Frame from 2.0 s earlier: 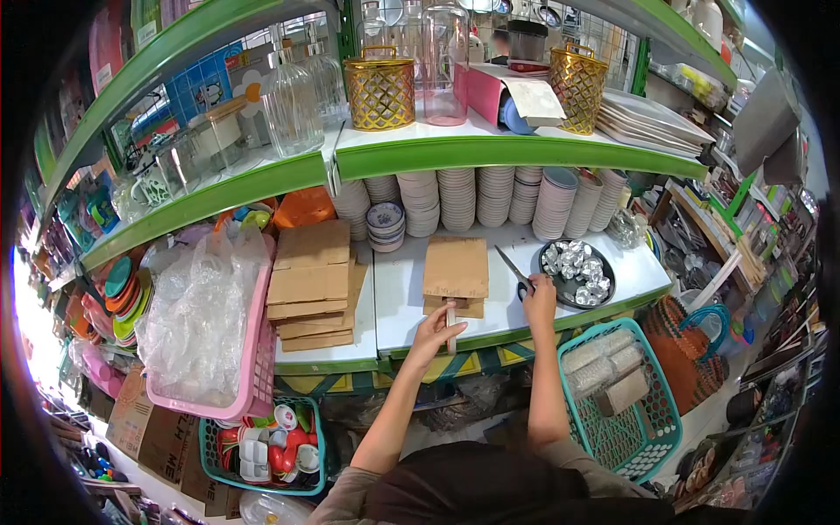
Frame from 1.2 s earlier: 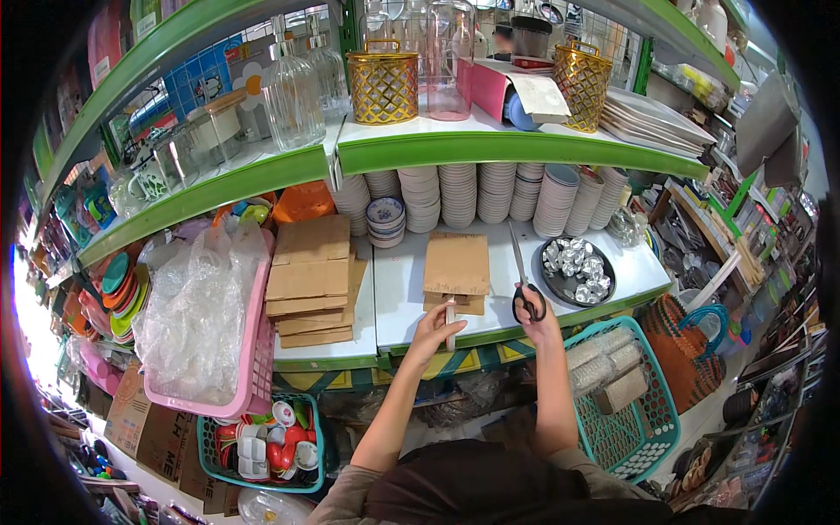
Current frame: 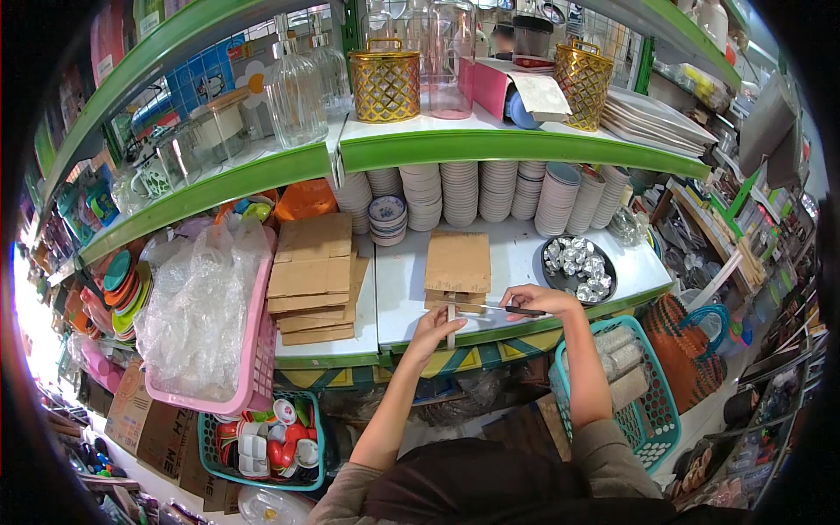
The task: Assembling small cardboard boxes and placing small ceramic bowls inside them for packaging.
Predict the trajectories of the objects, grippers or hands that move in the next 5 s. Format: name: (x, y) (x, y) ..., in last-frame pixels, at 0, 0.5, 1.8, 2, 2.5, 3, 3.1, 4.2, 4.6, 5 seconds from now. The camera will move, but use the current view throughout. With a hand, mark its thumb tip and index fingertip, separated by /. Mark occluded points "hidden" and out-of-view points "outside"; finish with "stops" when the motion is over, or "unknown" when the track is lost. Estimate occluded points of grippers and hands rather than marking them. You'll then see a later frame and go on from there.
black-handled scissors: (501, 310) (501, 310) (508, 316) (532, 320) (518, 291) (510, 284) (508, 285) (508, 307) stops
roll of clear tape: (451, 327) (451, 327) (449, 329) (443, 329) (385, 300) stops
left hand: (463, 321)/(452, 308) (463, 322)/(453, 308) (460, 322)/(439, 301) (457, 324)/(438, 297) (408, 306)/(391, 283) (407, 296)/(393, 283) (401, 293)/(391, 283) (431, 272)/(425, 255) (433, 260)/(427, 245) (425, 263)/(424, 254)
right hand: (506, 320)/(499, 310) (508, 323)/(499, 309) (518, 330)/(514, 317) (537, 333)/(538, 323) (521, 312)/(523, 302) (513, 302)/(515, 289) (511, 301)/(513, 287) (490, 259)/(494, 251) (490, 248)/(492, 250) (489, 251)/(488, 255)

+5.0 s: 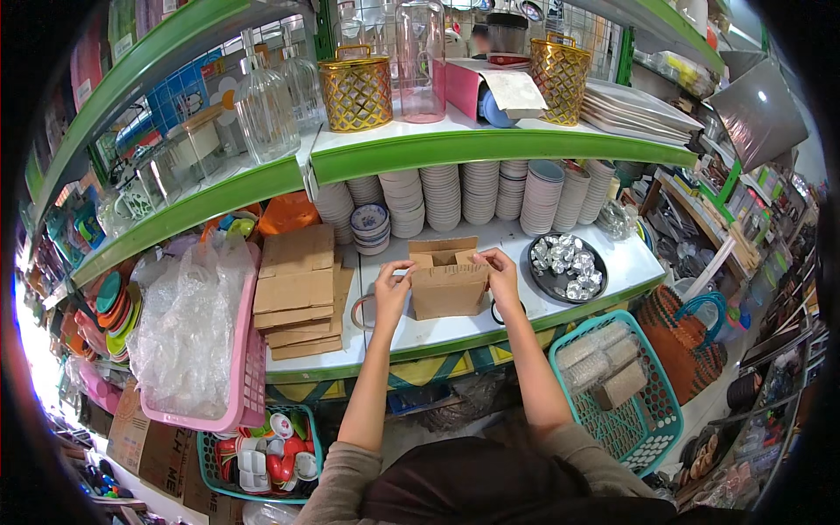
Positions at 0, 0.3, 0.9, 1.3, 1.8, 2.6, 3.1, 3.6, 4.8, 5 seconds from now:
left hand: (412, 269)/(411, 261) (404, 272)/(410, 265) (422, 276)/(413, 267) (418, 273)/(410, 254) (417, 277)/(422, 264) (419, 277)/(427, 272) stops
right hand: (475, 254)/(476, 259) (490, 253)/(477, 258) (474, 269)/(478, 254) (477, 266)/(485, 236) (477, 268)/(465, 260) (450, 269)/(463, 263) (449, 274)/(468, 264) (446, 274)/(469, 260) (444, 274)/(468, 266) (445, 276)/(468, 267)

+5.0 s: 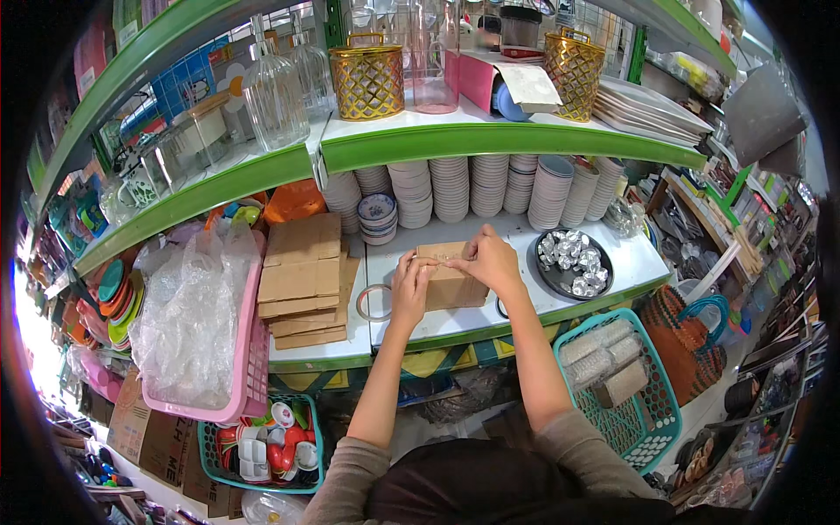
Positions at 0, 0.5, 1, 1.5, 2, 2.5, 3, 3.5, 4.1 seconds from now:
left hand: (426, 268)/(432, 263) (421, 271)/(419, 259) (405, 275)/(419, 276) (411, 280)/(411, 269) (440, 292)/(416, 265) (408, 283)/(401, 281) (416, 287)/(411, 280) (417, 290)/(418, 253) (429, 303)/(420, 257)
right hand: (451, 268)/(474, 260) (487, 257)/(486, 256) (495, 271)/(484, 267) (496, 276)/(489, 266) (473, 292)/(484, 261) (502, 276)/(498, 272) (490, 282)/(492, 275) (489, 285)/(476, 252) (479, 306)/(474, 254)

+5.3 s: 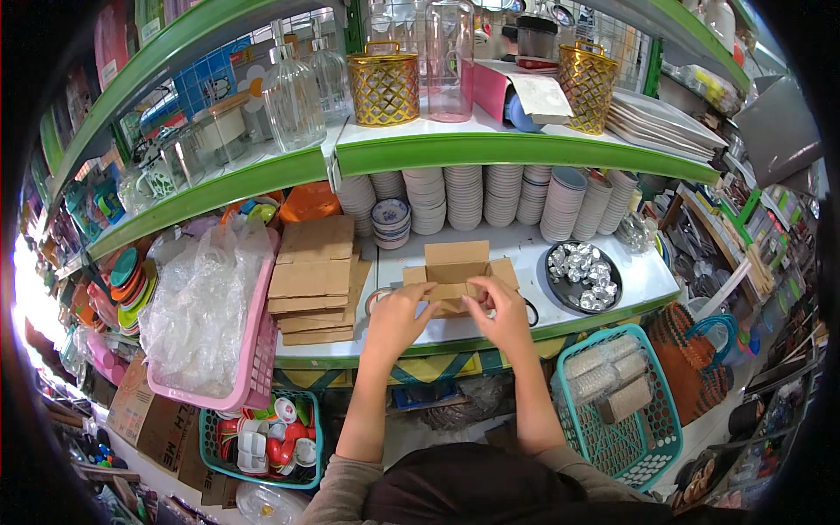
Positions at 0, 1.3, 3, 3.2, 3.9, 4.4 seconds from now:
small bowl with green leaf pattern: (304, 451) hidden (289, 449) (258, 454) (248, 388) (375, 307)
left hand: (436, 308)/(427, 285) (300, 436)/(298, 435) (296, 466)/(277, 461) (258, 474)/(241, 471) (237, 413)/(218, 401) (348, 324)/(337, 304)
right hand: (464, 302)/(470, 284) (300, 421)/(304, 424) (295, 437)/(288, 434) (266, 440)/(259, 435) (266, 374)/(259, 361) (399, 302)/(402, 294)

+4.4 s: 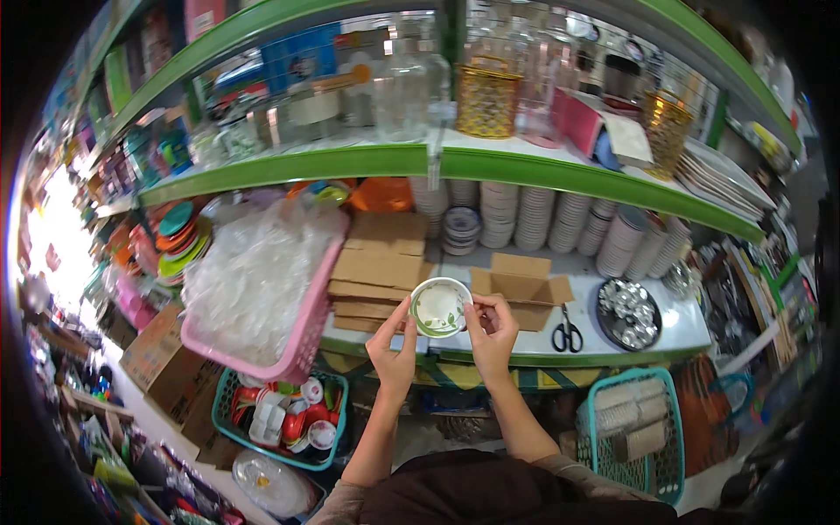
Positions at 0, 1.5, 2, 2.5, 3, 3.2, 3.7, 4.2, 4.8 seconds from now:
small bowl with green leaf pattern: (441, 307) (509, 302) (511, 299) stops
small bowl with pink flowers: (322, 434) (322, 434) (322, 434) (322, 434) (322, 434) (322, 434) (326, 434) (330, 434) (298, 424)
left hand: (411, 318)/(404, 297) (495, 295)/(496, 288) (500, 292)/(498, 280) (485, 315)/(484, 296) (386, 373)/(377, 357) (355, 397)/(344, 383) (331, 441)/(314, 433) (341, 443)/(326, 438) (294, 440)/(285, 435)
right hand: (465, 306)/(469, 299) (528, 304)/(531, 304) (528, 298)/(531, 294) (512, 309)/(511, 303) (388, 367)/(384, 360) (354, 386)/(351, 382) (335, 424)/(334, 419) (344, 430)/(344, 422) (312, 414)/(312, 408)

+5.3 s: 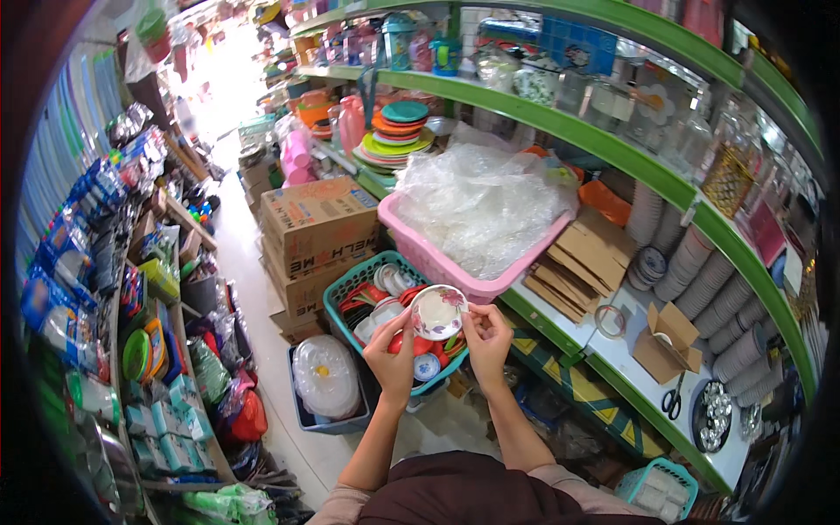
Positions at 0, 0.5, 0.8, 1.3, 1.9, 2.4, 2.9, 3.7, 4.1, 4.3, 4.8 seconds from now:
small bowl with pink flowers: (438, 312) (577, 315) (651, 332) (687, 322) (656, 342) (653, 343) (663, 338) stops
left hand: (410, 323)/(406, 309) (545, 315)/(546, 303) (625, 325)/(630, 314) (673, 309)/(677, 297) (647, 329)/(649, 323) (643, 329)/(646, 326) (651, 333)/(656, 322) (497, 354)/(498, 340) (437, 374)/(431, 353) (424, 373)/(414, 355) (423, 374)/(420, 360)
right hand: (464, 315)/(467, 307) (589, 324)/(593, 319) (653, 342)/(656, 340) (692, 331)/(694, 332) (662, 353)/(663, 354) (660, 353)/(662, 353) (666, 345)/(669, 338) (501, 340)/(500, 336) (439, 359)/(440, 352) (435, 367)/(439, 360) (435, 374)/(442, 368)

